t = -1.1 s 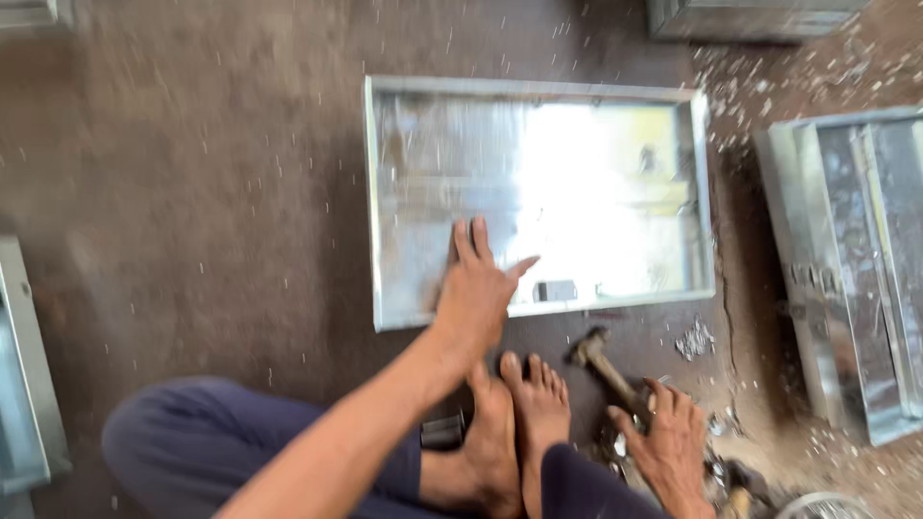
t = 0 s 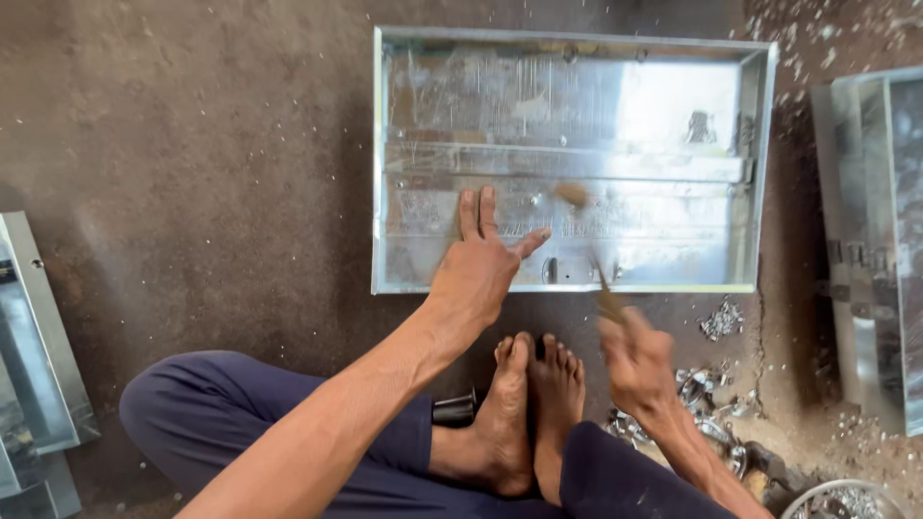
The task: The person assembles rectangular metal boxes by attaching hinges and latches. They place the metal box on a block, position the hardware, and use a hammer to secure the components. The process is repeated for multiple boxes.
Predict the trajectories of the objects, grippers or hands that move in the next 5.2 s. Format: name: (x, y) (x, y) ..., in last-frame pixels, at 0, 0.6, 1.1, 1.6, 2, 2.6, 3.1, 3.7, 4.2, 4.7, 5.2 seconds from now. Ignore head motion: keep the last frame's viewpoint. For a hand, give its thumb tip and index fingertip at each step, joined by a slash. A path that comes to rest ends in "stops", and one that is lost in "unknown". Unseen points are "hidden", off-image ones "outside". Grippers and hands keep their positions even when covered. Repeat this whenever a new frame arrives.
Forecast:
shallow galvanized metal box lid: (570, 166) (561, 149) (511, 124) stops
wooden-handled hammer: (598, 271) (645, 365) (671, 406) stops
small metal latch plate: hidden (443, 332) (443, 332) (427, 330) (522, 304) (524, 309) (525, 315) (530, 315) (532, 314) (517, 315) (517, 217)
left hand: (472, 274)/(551, 223) (481, 266)/(542, 201) (439, 256)/(453, 237) (431, 318)/(429, 300) (513, 305)/(511, 283) (518, 316)/(519, 295) (518, 323)/(520, 302) (521, 326)/(526, 305) (527, 329)/(529, 307) (514, 318)/(507, 295) (518, 244)/(526, 238)
right hand: (632, 333)/(618, 328) (660, 420)/(667, 422) (730, 299)/(739, 294) (684, 314)/(689, 308) (550, 323)/(552, 310) (542, 324)/(545, 314) (539, 327)/(539, 321) (537, 325)/(538, 317) (540, 323)/(542, 316) (544, 326)/(541, 312) (557, 294)/(556, 287)

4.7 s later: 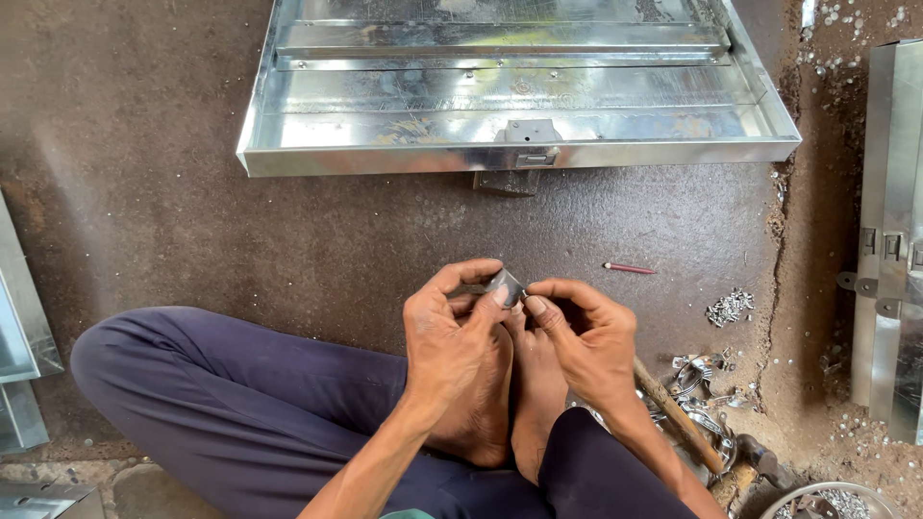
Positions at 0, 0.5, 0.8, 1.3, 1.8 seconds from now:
small metal latch plate: (506, 287) (515, 178) (517, 177) (520, 175) (494, 194)
left hand: (501, 289)/(496, 264) (513, 208)/(523, 201) (495, 221)/(513, 208) (516, 203)/(518, 178) (484, 225)/(495, 201)
right hand: (535, 301)/(533, 286) (552, 268)/(553, 261) (617, 188)/(612, 178) (622, 150)/(621, 142) (525, 196)/(544, 143)

